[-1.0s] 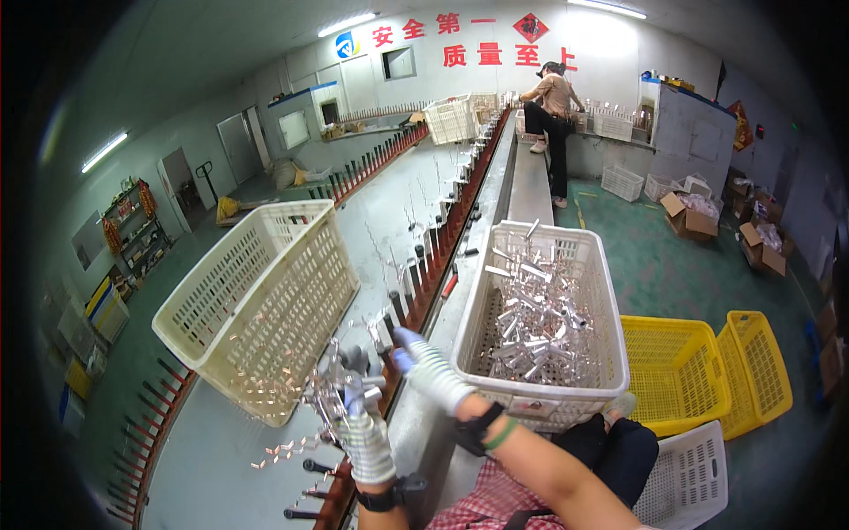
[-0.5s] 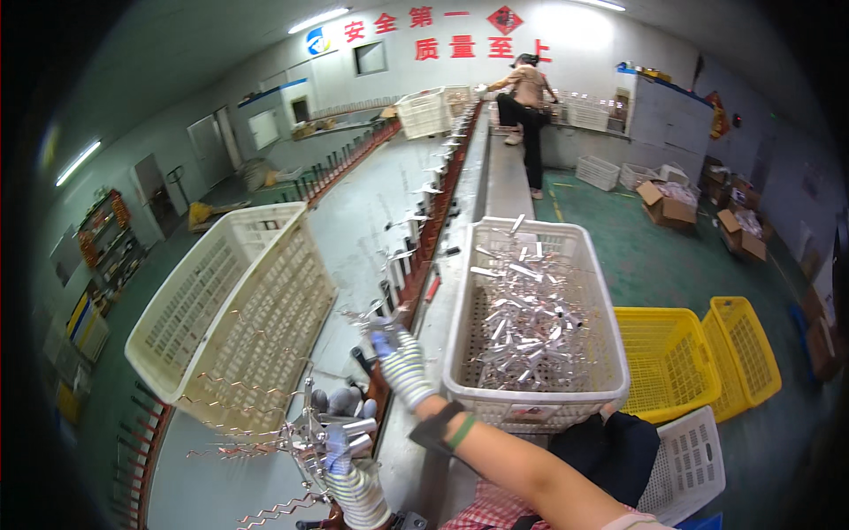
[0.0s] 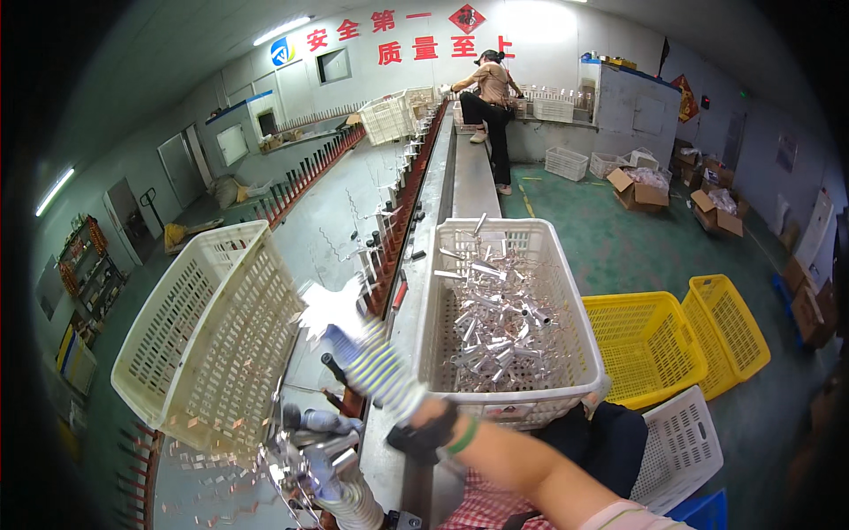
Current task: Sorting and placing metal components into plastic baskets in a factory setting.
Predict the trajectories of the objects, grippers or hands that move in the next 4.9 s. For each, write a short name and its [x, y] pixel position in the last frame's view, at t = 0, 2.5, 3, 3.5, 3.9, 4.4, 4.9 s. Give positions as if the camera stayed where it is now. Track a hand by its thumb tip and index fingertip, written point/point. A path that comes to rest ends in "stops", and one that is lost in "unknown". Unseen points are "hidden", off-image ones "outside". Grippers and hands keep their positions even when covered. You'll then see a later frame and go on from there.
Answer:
bunch of metal components: [295, 461] [331, 353] [342, 364] [553, 279] hidden hidden hidden
bunch of metal components: hidden hidden hidden hidden [321, 390] [297, 440] [308, 427]
left hand: [328, 448]/[309, 402] [325, 364]/[313, 347] [374, 379]/[358, 359] [561, 346]/[556, 314] [393, 429]/[344, 408] [317, 443]/[299, 433] [332, 445]/[323, 433]
right hand: [344, 331]/[335, 316] [504, 406]/[516, 396] [512, 388]/[508, 364] [578, 273]/[567, 263] [496, 210]/[498, 204] [500, 298]/[487, 287] [497, 401]/[495, 391]

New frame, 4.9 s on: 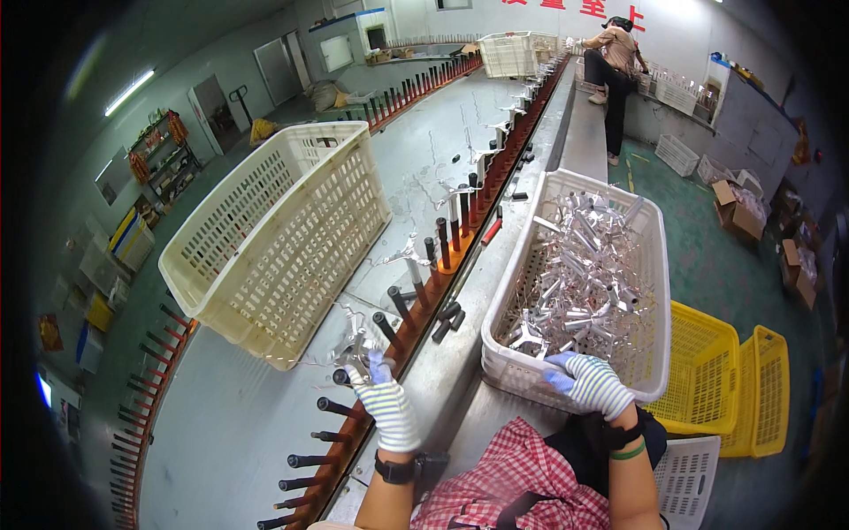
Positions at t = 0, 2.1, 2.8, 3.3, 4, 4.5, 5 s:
white plastic basket: [578, 285] [578, 285] [578, 285] [597, 264] [597, 200] [602, 191] [611, 203]
bunch of metal components: [353, 347] [511, 313] hidden hidden hidden hidden hidden
bunch of metal components: hidden hidden [351, 325] [391, 306] [390, 322] [401, 303] [384, 304]
left hand: [371, 370]/[366, 356] [518, 344]/[520, 306] [370, 333]/[361, 329] [409, 319]/[388, 303] [403, 327]/[388, 316] [417, 305]/[399, 290] [401, 316]/[391, 298]
right hand: [552, 376]/[553, 364] [656, 200]/[652, 192] [602, 347]/[617, 315] [601, 345]/[611, 330] [611, 239]/[617, 227] [608, 228]/[621, 206] [710, 529]/[726, 521]

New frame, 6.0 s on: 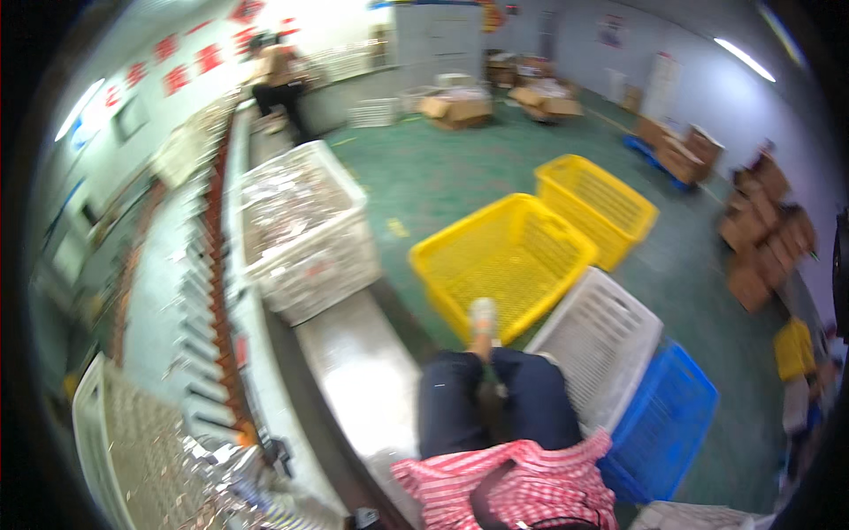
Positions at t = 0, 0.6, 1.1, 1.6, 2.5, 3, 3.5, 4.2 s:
white plastic basket: [696, 518] [659, 221] [392, 354] [380, 349] [353, 376] [365, 384] [379, 382] [340, 365]
bunch of metal components: [225, 477] outside outside [387, 478] hidden hidden hidden hidden
left hand: [291, 476]/[267, 476] outside outside [381, 503]/[322, 469] outside outside outside outside
right hand: [740, 509]/[743, 500] [769, 261]/[750, 224] [378, 353]/[339, 298] outside/[489, 505] [468, 500]/[484, 485] [490, 509]/[487, 504] [453, 509]/[463, 503] outside

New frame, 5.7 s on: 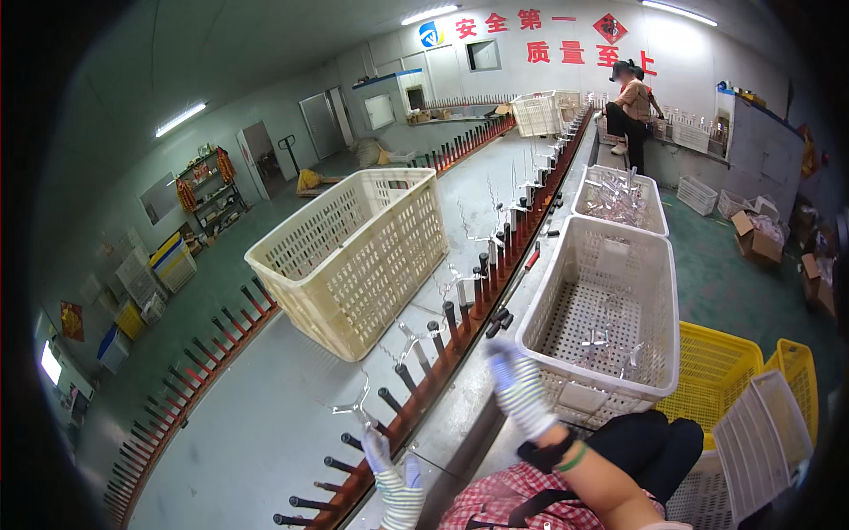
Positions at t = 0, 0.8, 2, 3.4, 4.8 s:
white plastic basket: [604, 315] [602, 313] [609, 280] [609, 280] [611, 286]
bunch of metal components: [356, 408] [400, 361] [365, 396] [580, 271] hidden
left hand: [409, 458]/[370, 433] [421, 373]/[412, 361] [380, 401]/[369, 388] [530, 342]/[524, 322] [442, 307]/[435, 302]
right hand: [494, 359]/[493, 347] [568, 391]/[587, 366] [447, 355]/[451, 334] [569, 277]/[563, 272] [629, 311]/[637, 323]

